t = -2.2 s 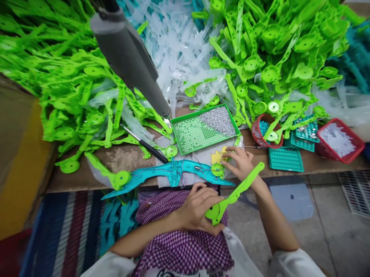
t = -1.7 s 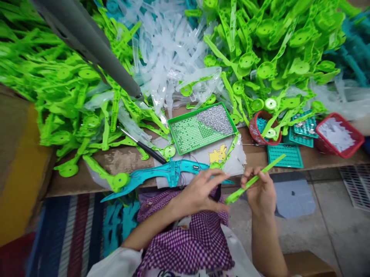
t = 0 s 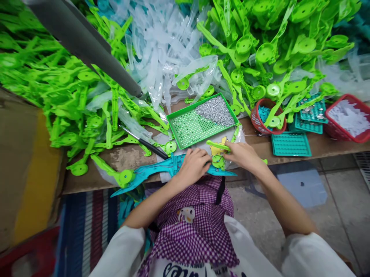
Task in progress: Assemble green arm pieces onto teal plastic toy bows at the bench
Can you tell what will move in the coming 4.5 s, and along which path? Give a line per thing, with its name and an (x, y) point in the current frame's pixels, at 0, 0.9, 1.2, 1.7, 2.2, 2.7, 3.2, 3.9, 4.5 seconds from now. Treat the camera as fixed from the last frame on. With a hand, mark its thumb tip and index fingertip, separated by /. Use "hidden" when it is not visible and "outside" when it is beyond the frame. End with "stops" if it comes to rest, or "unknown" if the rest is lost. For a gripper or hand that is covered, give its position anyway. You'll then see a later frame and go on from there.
green plastic arm piece: (234, 152) (234, 152) (235, 152) (235, 151) (235, 151) (236, 152) (225, 178) stops
left hand: (210, 163)/(210, 163) (210, 163)/(208, 165) (212, 162)/(208, 164) (208, 161)/(206, 164) (208, 161)/(207, 165) (208, 161)/(206, 165) (208, 162)/(206, 165) (196, 162)/(202, 162) (194, 162)/(203, 166)
right hand: (225, 154)/(225, 149) (224, 154)/(224, 147) (225, 153)/(223, 148) (224, 154)/(223, 146) (225, 153)/(224, 148) (226, 156)/(225, 151) (218, 175)/(212, 161) stops

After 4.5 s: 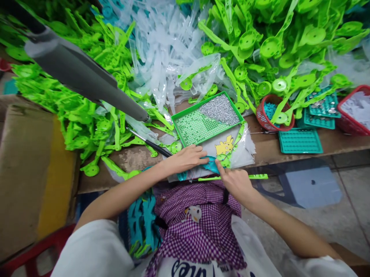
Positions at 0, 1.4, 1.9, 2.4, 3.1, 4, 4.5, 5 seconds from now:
green plastic arm piece: (232, 178) (263, 142) (241, 151) (238, 148) (235, 149) (234, 148) stops
left hand: (200, 162)/(208, 165) (243, 193)/(244, 165) (242, 181)/(237, 159) (238, 176)/(234, 155) (230, 157)/(229, 155) (229, 157)/(227, 155) (226, 156)/(226, 156) (227, 156)/(224, 156)
right hand: (226, 174)/(216, 160) (266, 140)/(264, 143) (248, 135)/(248, 125) (244, 133)/(242, 123) (242, 136)/(241, 123) (241, 132)/(242, 121) (241, 133)/(242, 121) (223, 114)/(220, 100)

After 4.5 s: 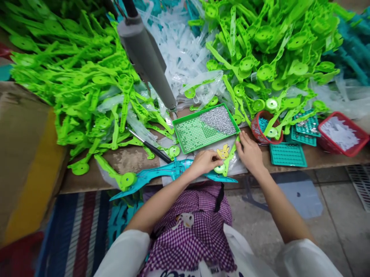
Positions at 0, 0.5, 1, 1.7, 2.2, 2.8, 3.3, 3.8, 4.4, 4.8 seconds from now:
gray electric screwdriver: (146, 60) (146, 60) (168, 80) (252, 107) (255, 108) (286, 109) (285, 104) (280, 106) (269, 113) (265, 112)
right hand: (237, 142)/(239, 131) (225, 123)/(223, 111) (125, 99)/(135, 90) (236, 109)/(227, 110) (242, 108)/(231, 109) (276, 108)/(263, 108) (273, 103)/(260, 106) (267, 105)/(258, 109) (251, 115)/(238, 112) (249, 115)/(237, 113)

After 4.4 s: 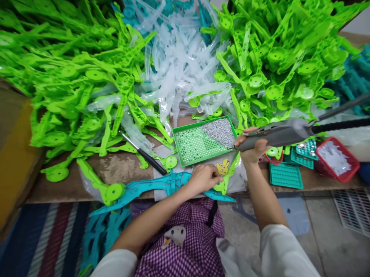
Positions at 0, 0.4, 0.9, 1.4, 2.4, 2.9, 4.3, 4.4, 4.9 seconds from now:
gray electric screwdriver: (275, 135) (269, 133) (268, 134) (270, 133) (294, 156) (285, 169) (265, 133) (265, 132) (305, 190)
right hand: (262, 141)/(245, 132) (259, 139)/(243, 133) (257, 140)/(243, 133) (260, 140)/(244, 132) (285, 168)/(257, 156) (271, 180)/(252, 164) (253, 138)/(239, 133) (253, 137)/(239, 132) (311, 202)/(263, 168)

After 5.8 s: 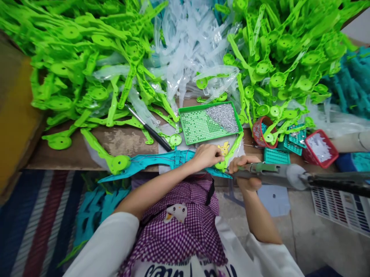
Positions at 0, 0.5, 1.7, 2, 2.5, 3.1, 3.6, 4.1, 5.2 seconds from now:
gray electric screwdriver: (273, 175) (277, 169) (193, 59) stops
left hand: (223, 158)/(221, 158) (223, 158)/(221, 157) (169, 168)/(175, 164) (165, 136)/(169, 131) (187, 153)/(185, 148) (184, 152)/(184, 151) (179, 162)/(179, 163) (179, 169)/(181, 166) (179, 163)/(178, 164)
right hand: (258, 184)/(241, 165) (261, 175)/(243, 158) (212, 167)/(211, 161) (182, 184)/(182, 176) (182, 183)/(181, 178) (185, 183)/(182, 178) (188, 153)/(185, 150) (169, 158)/(165, 163) (185, 171)/(182, 168)

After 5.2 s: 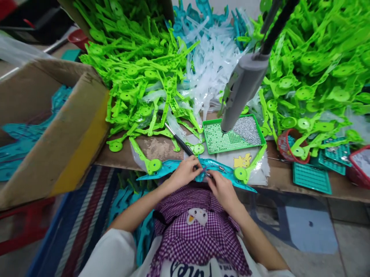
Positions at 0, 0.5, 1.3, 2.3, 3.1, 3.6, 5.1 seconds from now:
left hand: (203, 169)/(202, 171) (202, 174)/(210, 168) (202, 175)/(208, 170) (202, 174)/(208, 171) (207, 168)/(206, 169) (207, 169)/(207, 166) (208, 178)/(207, 166)
right hand: (208, 178)/(205, 175) (206, 159)/(203, 161) (211, 164)/(208, 162) (206, 164)/(207, 163) (207, 162)/(209, 165) (208, 164)/(208, 164) (223, 169)/(222, 165)

